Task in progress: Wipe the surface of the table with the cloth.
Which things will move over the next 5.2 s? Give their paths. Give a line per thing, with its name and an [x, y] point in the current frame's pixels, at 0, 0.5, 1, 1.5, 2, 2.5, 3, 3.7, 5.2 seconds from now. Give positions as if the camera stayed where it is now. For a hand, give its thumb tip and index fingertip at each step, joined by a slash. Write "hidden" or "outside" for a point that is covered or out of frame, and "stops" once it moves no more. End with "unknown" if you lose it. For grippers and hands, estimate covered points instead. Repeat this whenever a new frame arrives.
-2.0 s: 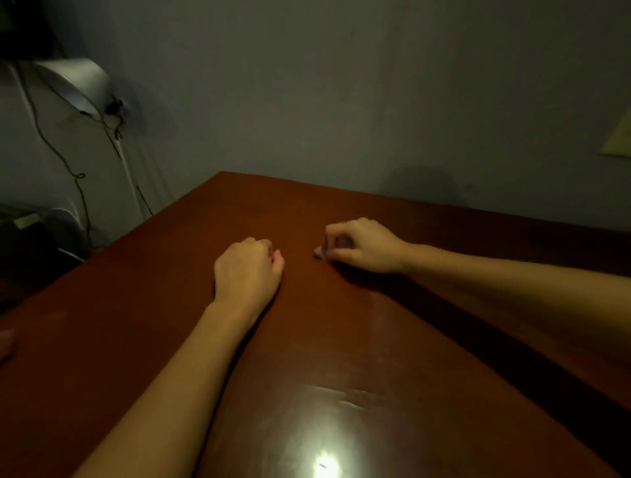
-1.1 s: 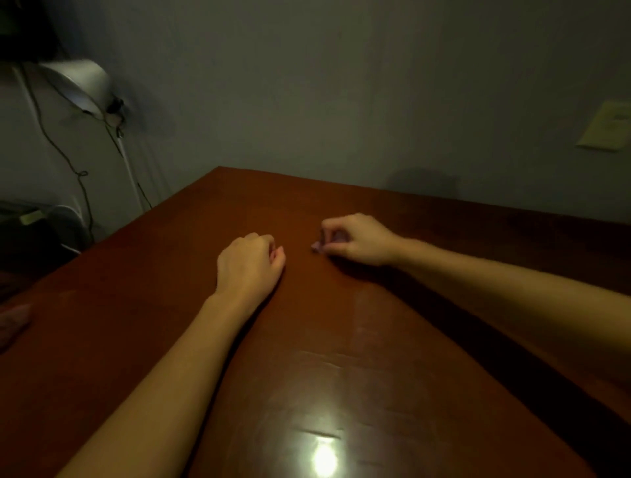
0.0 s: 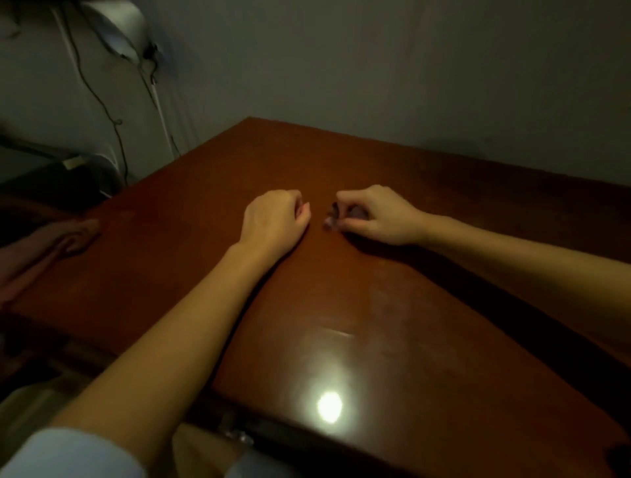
small crumpled purple cloth: [347, 215] [351, 237] [352, 240] [369, 263] [352, 303] [390, 275] [421, 319] [430, 399] [444, 367]
left hand: [307, 197]/[295, 213] [303, 212]/[292, 227] [299, 218]/[288, 233] [299, 217]/[288, 231] [298, 216]/[287, 230] [296, 217]/[286, 231] [299, 219]/[288, 233] [299, 221]/[289, 233] [380, 251]/[364, 259]
right hand: [335, 225]/[344, 223] [333, 246]/[345, 245] [326, 248]/[348, 246] [341, 272]/[366, 269] [319, 316]/[349, 310] [358, 285]/[388, 288] [386, 327]/[415, 328] [388, 408]/[415, 396] [431, 353]/[446, 352]

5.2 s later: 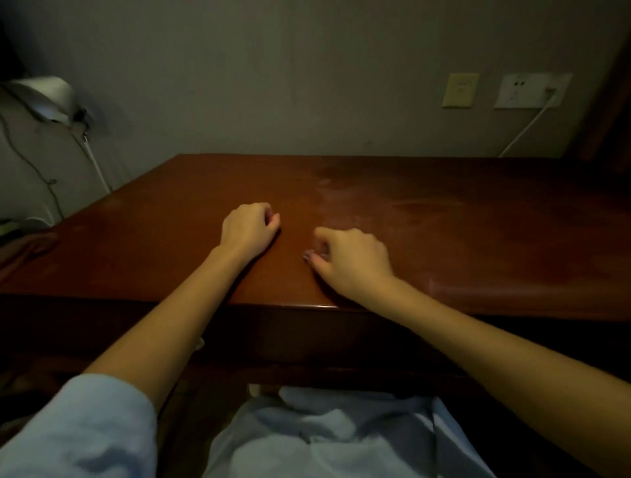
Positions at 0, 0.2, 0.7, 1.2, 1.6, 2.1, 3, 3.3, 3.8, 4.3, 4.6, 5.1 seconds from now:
small crumpled purple cloth: [315, 255] [257, 281] [294, 283] [299, 250] [310, 199] [323, 185] [331, 171] [320, 184] [318, 175] [303, 168] [318, 152] [331, 149]
left hand: [279, 211]/[272, 221] [274, 211]/[268, 223] [273, 212]/[267, 225] [278, 211]/[272, 222] [274, 195]/[268, 205] [287, 185]/[281, 196] [280, 184]/[274, 195] [266, 186]/[262, 198] [291, 172]/[287, 181] stops
right hand: [305, 248]/[315, 247] [242, 281]/[254, 285] [274, 283]/[297, 279] [280, 254]/[296, 252] [298, 200]/[310, 201] [312, 188]/[320, 189] [317, 174]/[330, 176] [308, 189]/[317, 191] [308, 181]/[317, 179] [293, 176]/[302, 174] [309, 156]/[319, 158] [323, 153]/[329, 156]

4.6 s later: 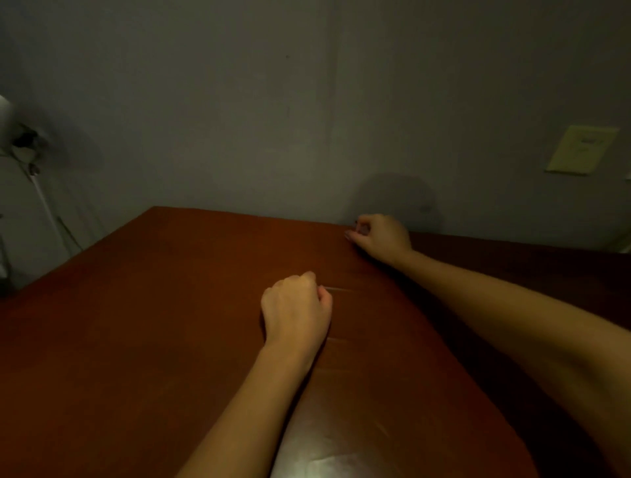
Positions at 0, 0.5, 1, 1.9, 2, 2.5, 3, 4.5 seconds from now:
small crumpled purple cloth: [361, 230] [376, 219] [389, 223] [355, 220] [343, 238] [377, 219] [424, 239] [380, 260]
right hand: [345, 233]/[362, 238] [364, 224]/[372, 228] [375, 227]/[385, 234] [346, 226]/[352, 227] [331, 244]/[338, 245] [371, 223]/[377, 226] [409, 242]/[418, 246] [364, 263]/[374, 264]

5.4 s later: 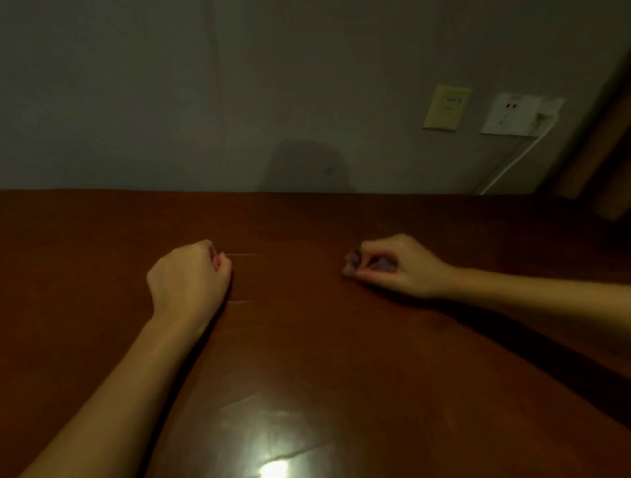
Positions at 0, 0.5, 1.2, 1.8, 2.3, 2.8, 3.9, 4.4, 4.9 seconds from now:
small crumpled purple cloth: [372, 264] [344, 319] [423, 302] [468, 343] [519, 417] outside outside [572, 380] [515, 334]
left hand: [221, 249]/[216, 270] [223, 247]/[216, 268] [278, 292]/[266, 307] [305, 318]/[290, 331] [328, 333]/[313, 337] [338, 338]/[322, 341] [339, 342]/[321, 341] [337, 339]/[321, 347] [334, 340]/[321, 352]
right hand: [353, 271]/[359, 272] [325, 333]/[328, 333] [398, 313]/[411, 317] [440, 356]/[454, 357] [481, 431]/[494, 429] outside [594, 475]/outside [535, 371]/[551, 380] [482, 331]/[498, 339]

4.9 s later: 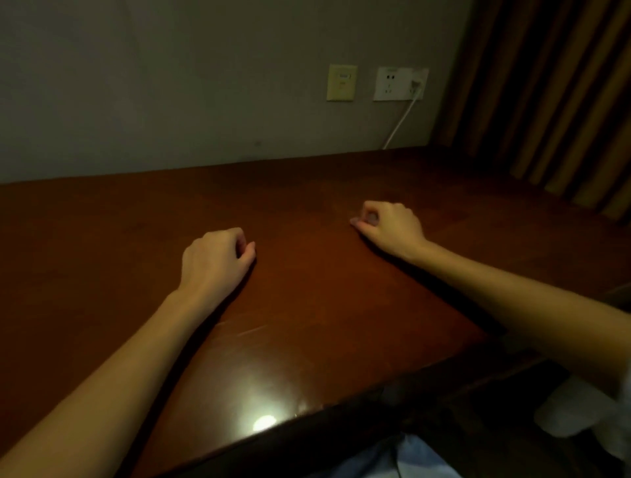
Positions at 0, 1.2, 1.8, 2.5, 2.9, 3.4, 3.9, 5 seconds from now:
small crumpled purple cloth: [367, 219] [298, 187] [289, 183] [303, 155] [264, 175] [273, 167] [262, 159] [328, 163]
left hand: [253, 238]/[246, 248] [252, 190]/[248, 202] [245, 182]/[241, 193] [245, 180]/[241, 191] [245, 181]/[240, 191] [244, 181]/[238, 192] [244, 181]/[240, 192] [276, 174]/[270, 184]
right hand: [348, 221]/[360, 225] [285, 189]/[294, 193] [277, 190]/[286, 192] [293, 160]/[301, 164] [258, 183]/[260, 182] [266, 172]/[269, 172] [256, 163]/[261, 165] [319, 172]/[324, 170]

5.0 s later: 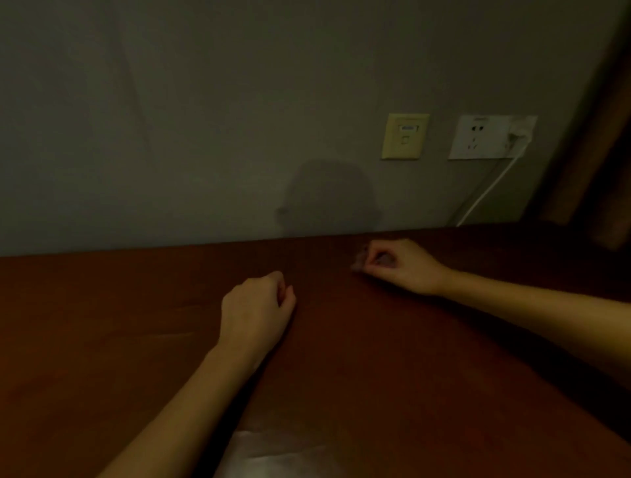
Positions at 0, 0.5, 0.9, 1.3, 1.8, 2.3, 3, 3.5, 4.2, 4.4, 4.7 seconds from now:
small crumpled purple cloth: [377, 260] [331, 285] [390, 233] [472, 283] [509, 337] [548, 417] [483, 300] [526, 346] [498, 315] outside [578, 377]
left hand: [291, 278]/[280, 295] [288, 280]/[279, 293] [290, 279]/[280, 295] [305, 292]/[292, 308] [317, 329]/[304, 345] [320, 337]/[307, 350] [321, 338]/[308, 353] [346, 360]/[332, 375] [389, 400]/[377, 420] [386, 398]/[372, 408] [389, 395]/[375, 409]
right hand: [362, 273]/[369, 273] [321, 295]/[325, 296] [377, 234]/[385, 240] [453, 291]/[462, 294] [484, 346]/[494, 353] [518, 423]/[529, 434] [463, 299]/[473, 302] [500, 348]/[505, 354] [484, 318]/[488, 317] outside [542, 373]/[554, 380]

